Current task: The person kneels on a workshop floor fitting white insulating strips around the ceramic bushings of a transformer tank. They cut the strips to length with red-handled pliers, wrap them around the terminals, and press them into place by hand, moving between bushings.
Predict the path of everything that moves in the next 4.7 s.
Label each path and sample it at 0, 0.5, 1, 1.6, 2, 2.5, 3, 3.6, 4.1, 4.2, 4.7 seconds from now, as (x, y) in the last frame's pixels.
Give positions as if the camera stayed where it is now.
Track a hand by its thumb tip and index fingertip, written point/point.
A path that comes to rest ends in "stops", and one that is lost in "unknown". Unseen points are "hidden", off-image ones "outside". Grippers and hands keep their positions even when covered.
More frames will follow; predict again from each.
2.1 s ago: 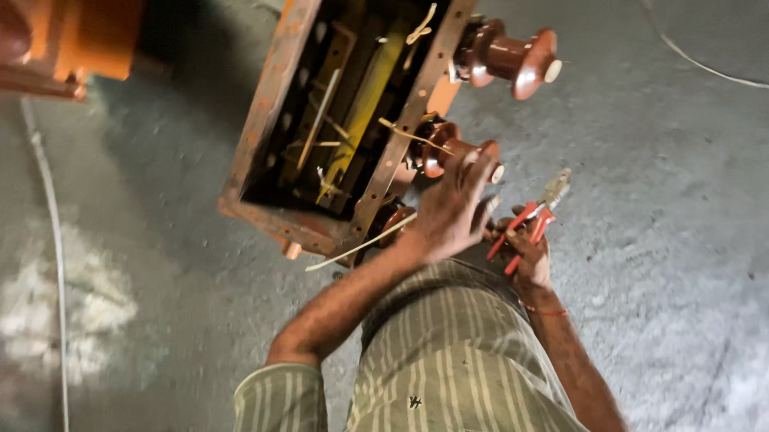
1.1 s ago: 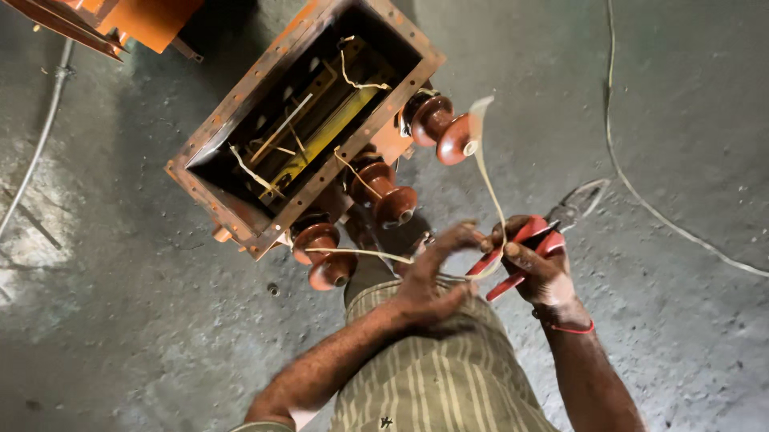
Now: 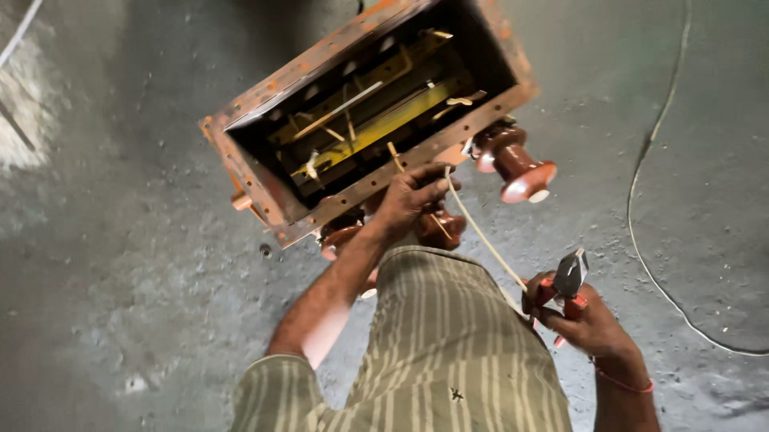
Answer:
red-handled pliers: (565, 292) (497, 226) (474, 232) (482, 250) (484, 255) (485, 249) (516, 243) (563, 303) (577, 306) (578, 305) (544, 297)
long white insulating sleeve: (483, 238) (429, 202) (424, 210) (427, 224) (426, 224) (428, 219) (426, 204) (532, 240) (594, 263) (590, 279) (592, 298)
left hand: (445, 186)/(452, 172) (386, 164)/(385, 163) (391, 162)/(396, 164) (394, 164)/(396, 169) (393, 165)/(395, 169) (382, 148)/(375, 137) (480, 257)/(492, 244) (524, 239)/(520, 232) (610, 266)/(612, 257) (612, 281)/(617, 275) (602, 304)/(609, 295)
right hand: (540, 321)/(533, 302) (472, 241)/(475, 232) (456, 255)/(460, 243) (466, 273)/(467, 261) (465, 276)/(467, 262) (466, 273)/(467, 256) (489, 264)/(495, 247) (561, 332)/(590, 306) (562, 357)/(559, 296) (556, 352)/(556, 294) (525, 332)/(527, 302)

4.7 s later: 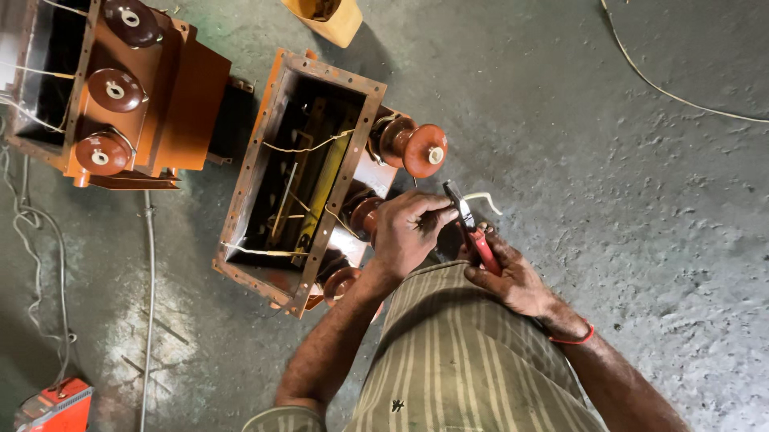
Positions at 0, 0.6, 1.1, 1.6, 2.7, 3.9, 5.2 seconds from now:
red-handled pliers: (472, 232) (461, 217) (422, 233) (388, 286) (426, 213) (577, 169) (412, 145)
long white insulating sleeve: (439, 212) (420, 193) (361, 227) (369, 222) (364, 216) (229, 181) (101, 243)
left hand: (454, 210)/(449, 200) (436, 195)/(432, 184) (401, 223)/(404, 199) (402, 285)/(423, 260) (397, 230)/(411, 223) (262, 222)/(270, 210) (36, 322)/(60, 305)
right hand: (470, 272)/(466, 245) (456, 254)/(459, 231) (423, 287)/(418, 242) (394, 297)/(384, 241) (422, 233)/(439, 177) (528, 200)/(537, 182) (376, 153)/(384, 147)

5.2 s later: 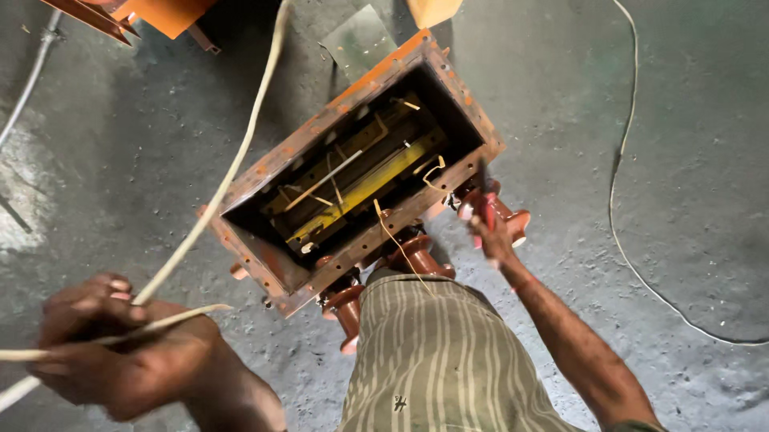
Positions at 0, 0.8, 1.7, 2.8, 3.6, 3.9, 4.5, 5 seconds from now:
red-handled pliers: (483, 206) (483, 142) (487, 148) stops
long white insulating sleeve: (204, 222) (363, 205) (385, 233) (428, 212) (440, 220) (443, 220) (350, 202) (373, 198)
short white insulating sleeve: (132, 332) (410, 224) (574, 233) (553, 234) (550, 254) (548, 262) (461, 275) (427, 262)
left hand: (84, 335)/(114, 303) (403, 255)/(411, 243) (383, 272)/(385, 242) (432, 245)/(434, 228) (447, 259)/(447, 243) (449, 260)/(449, 245) (378, 232)/(363, 204) (391, 220)/(389, 210)
right hand: (468, 209)/(469, 200) (467, 181)/(491, 151) (550, 235)/(544, 228) (460, 255)/(459, 250) (463, 253)/(462, 249) (458, 256)/(458, 252) (410, 244)/(404, 234) (407, 254)/(401, 241)

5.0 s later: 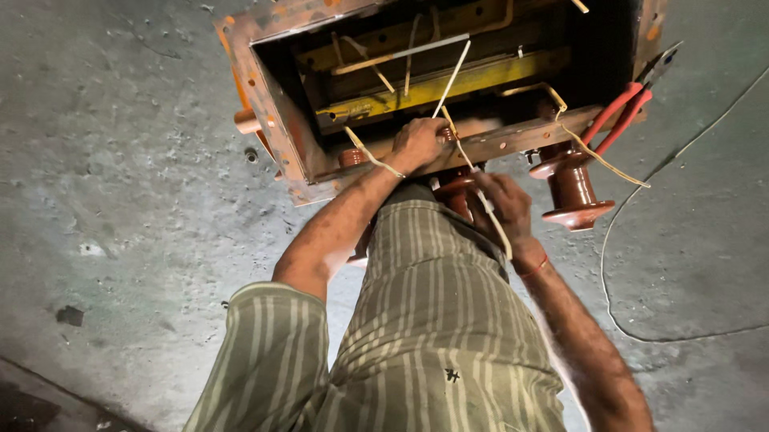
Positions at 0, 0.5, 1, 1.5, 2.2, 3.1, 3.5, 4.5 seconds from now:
long white insulating sleeve: (445, 96) (461, 97) (463, 93) (605, 106) (590, 118) (568, 106) (554, 110) (584, 130)
short white insulating sleeve: (490, 210) (495, 190) (479, 183) (529, 181) stops
thin copper lead wire: (591, 152) (591, 152) (591, 152) (661, 181) (671, 202) (703, 173) (669, 176) (718, 174)
left hand: (454, 134)/(455, 119) (466, 141)/(474, 124) (460, 132)/(466, 119) (570, 145)/(588, 135) (562, 158)/(576, 148) (555, 123)/(572, 121) (538, 123)/(570, 110) (571, 157)/(609, 149)
right hand: (468, 189)/(471, 173) (469, 168)/(473, 161) (465, 191)/(482, 164) (588, 133)/(623, 119) (571, 172)/(576, 161) (627, 173)/(615, 171) (592, 165)/(597, 156) (616, 162)/(618, 154)

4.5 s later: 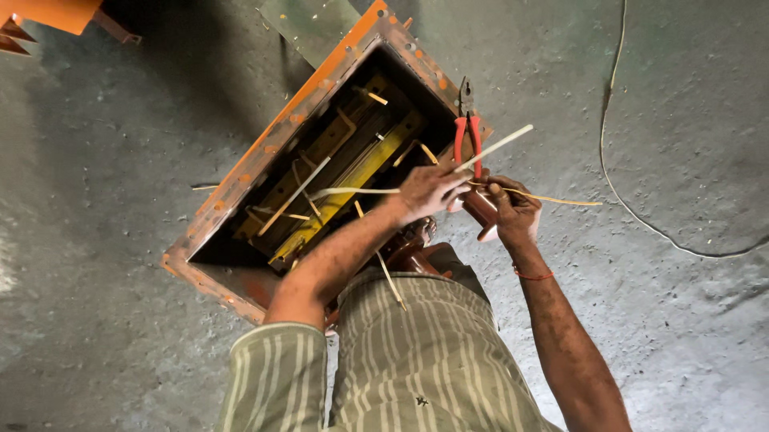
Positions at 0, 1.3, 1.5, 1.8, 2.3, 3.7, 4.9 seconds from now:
red-handled pliers: (467, 128) (467, 128) (467, 128) (467, 128) (467, 128) (618, 223) (499, 275)
long white insulating sleeve: (457, 169) (486, 194) (504, 216) (503, 218) (488, 225) (477, 222) (472, 223)
thin copper lead wire: (511, 191) (517, 234) (515, 233) (520, 240) (515, 240) (504, 219) (501, 219)
left hand: (464, 191)/(482, 172) (486, 216)/(495, 211) (503, 235)/(514, 233) (511, 239)/(509, 231) (517, 243)/(518, 235) (519, 231)/(519, 232) (517, 230)/(522, 226)
right hand: (490, 181)/(490, 173) (535, 242)/(536, 238) (533, 242)/(534, 239) (552, 251)/(539, 244) (556, 267)/(544, 257) (577, 245)/(596, 208) (483, 269)/(488, 264)

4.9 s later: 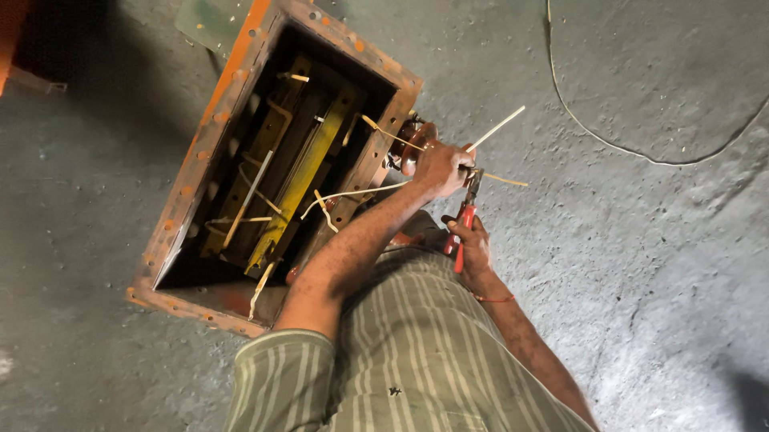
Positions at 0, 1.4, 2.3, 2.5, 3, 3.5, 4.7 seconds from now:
red-handled pliers: (464, 218) (463, 212) (514, 112) (425, 54) outside (322, 8) (322, 8)
long white insulating sleeve: (427, 176) (422, 182) (423, 186) (417, 185) (421, 194) (452, 160) (426, 121)
thin copper lead wire: (451, 162) (443, 167) (406, 143) stops
left hand: (471, 171)/(476, 166) (471, 176)/(476, 170) (453, 188)/(458, 183) (447, 188)/(453, 173) (454, 190)/(453, 171) (463, 163)/(463, 140) (376, 113)/(369, 118)
right hand: (449, 218)/(453, 212) (442, 218)/(452, 207) (486, 129)/(519, 82) (411, 79)/(418, 23) (286, 42)/outside (476, 77)/(469, 62) (475, 130)/(473, 123)

